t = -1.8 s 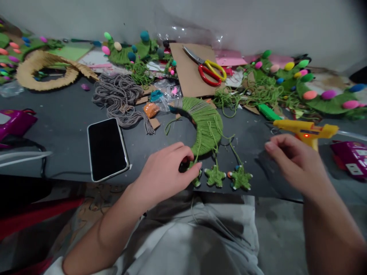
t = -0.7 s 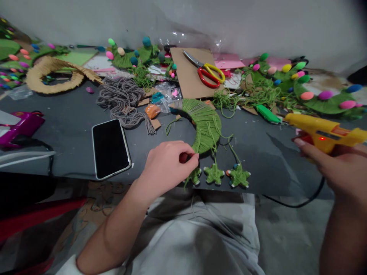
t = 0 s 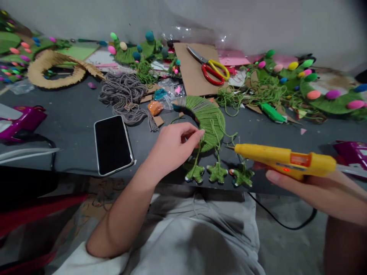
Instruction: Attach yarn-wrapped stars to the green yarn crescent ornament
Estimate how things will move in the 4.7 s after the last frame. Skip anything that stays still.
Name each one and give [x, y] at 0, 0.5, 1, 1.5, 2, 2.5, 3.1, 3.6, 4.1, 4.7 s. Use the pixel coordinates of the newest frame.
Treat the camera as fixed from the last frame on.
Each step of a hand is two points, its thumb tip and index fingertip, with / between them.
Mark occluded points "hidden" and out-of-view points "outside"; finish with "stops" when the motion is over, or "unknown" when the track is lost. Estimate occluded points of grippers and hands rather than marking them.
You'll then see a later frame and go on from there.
yellow hot glue gun: [290, 162] [284, 170] [277, 171] [268, 171] [301, 123] [295, 123] [296, 116] stops
red and yellow scissors: [208, 66] [208, 66] [208, 66] [208, 66] [208, 66] [208, 66] [206, 63] [219, 43] [243, 145] [231, 163]
left hand: [204, 131]/[200, 141] [181, 155]/[186, 150] [194, 149]/[183, 159] [190, 149]/[183, 157] [189, 144]/[185, 147] [183, 167]/[183, 157] [185, 180]/[186, 179] [180, 174]/[180, 174] [172, 161]/[166, 159] [175, 158]/[170, 156]
right hand: [263, 174]/[252, 163] [263, 185]/[251, 166] unknown

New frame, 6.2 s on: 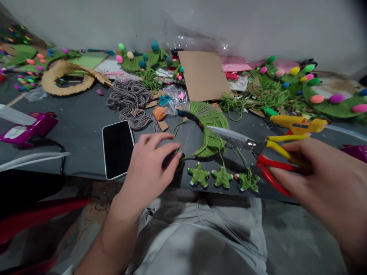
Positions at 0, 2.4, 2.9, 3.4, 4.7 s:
yellow hot glue gun: [299, 125] hidden [243, 162] [241, 163] [238, 168]
left hand: [177, 153]/[181, 146] [204, 159]/[204, 157] [202, 157]/[200, 157] [203, 158]/[197, 159] [204, 157]/[202, 155]

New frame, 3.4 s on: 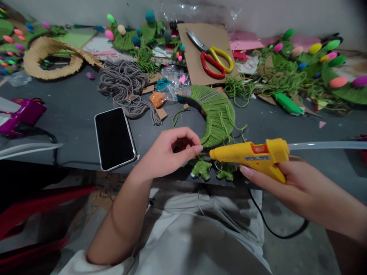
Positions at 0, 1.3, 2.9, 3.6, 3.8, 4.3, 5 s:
yellow hot glue gun: [255, 155] [254, 160] [346, 130] [344, 130] [340, 129] [330, 129] [330, 129]
left hand: [205, 149]/[198, 149] [206, 147]/[204, 145] [205, 143]/[203, 140] [205, 146]/[209, 142] [204, 146]/[209, 142] [203, 146]/[209, 143] [204, 154]/[200, 151]
right hand: [241, 177]/[276, 194] [238, 179]/[273, 197] [318, 139]/[335, 156] [310, 136]/[323, 150] [318, 145]/[329, 149] unknown

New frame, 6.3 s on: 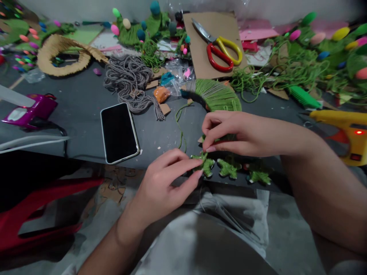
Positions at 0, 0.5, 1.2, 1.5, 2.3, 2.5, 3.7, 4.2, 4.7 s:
left hand: [198, 173]/[205, 163] [198, 175]/[206, 164] [198, 176]/[205, 166] [198, 176]/[208, 163] [198, 177]/[206, 166] [197, 177]/[205, 167] [198, 177]/[205, 167] [195, 176]/[202, 169] [192, 170]/[196, 156]
right hand: [210, 151]/[207, 154] [212, 147]/[208, 154] [210, 145]/[203, 148] [209, 145]/[204, 147] [206, 147]/[209, 148] [206, 147]/[209, 147] [208, 146]/[210, 147] [213, 142]/[207, 145] [230, 170]/[227, 176]

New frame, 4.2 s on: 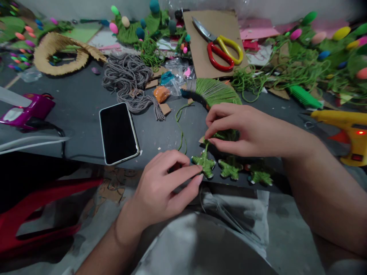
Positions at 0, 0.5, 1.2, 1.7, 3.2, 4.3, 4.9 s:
green yarn strand: hidden hidden hidden [180, 134] [181, 114] [215, 59] [218, 64]
left hand: [196, 177]/[204, 170] [193, 171]/[197, 157] [190, 160]/[195, 149] [193, 69]/[183, 73] [192, 90]/[184, 88] [185, 93]/[182, 99] [187, 106]/[210, 72]
right hand: [214, 143]/[208, 145] [231, 171]/[229, 177] [291, 154]/[296, 163] [270, 59]/[288, 63] [193, 81]/[187, 86] outside/[273, 10] [240, 31]/[236, 41]

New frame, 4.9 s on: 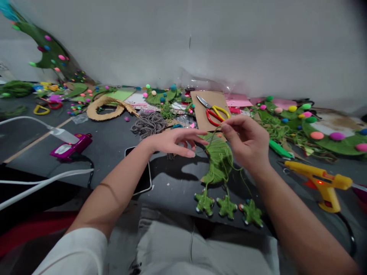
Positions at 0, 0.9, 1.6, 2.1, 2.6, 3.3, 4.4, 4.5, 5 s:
green yarn strand: [213, 136] [209, 132] [204, 148] [204, 152] [206, 146] [202, 151] [200, 150] [201, 147] [207, 146]
left hand: [194, 157]/[209, 135] [184, 118]/[185, 122] [205, 148]/[206, 149] [208, 148]/[210, 146] [204, 146]/[203, 143] [193, 155]/[199, 148] [193, 145]/[193, 142] [197, 139]/[196, 137] [198, 145]/[199, 143]
right hand: [223, 128]/[222, 128] [231, 133]/[233, 135] [208, 151]/[206, 150] [206, 153]/[200, 152] [215, 148]/[207, 144] [209, 155]/[212, 158] [206, 157]/[201, 155] [207, 156]/[203, 155] [215, 144]/[215, 151]

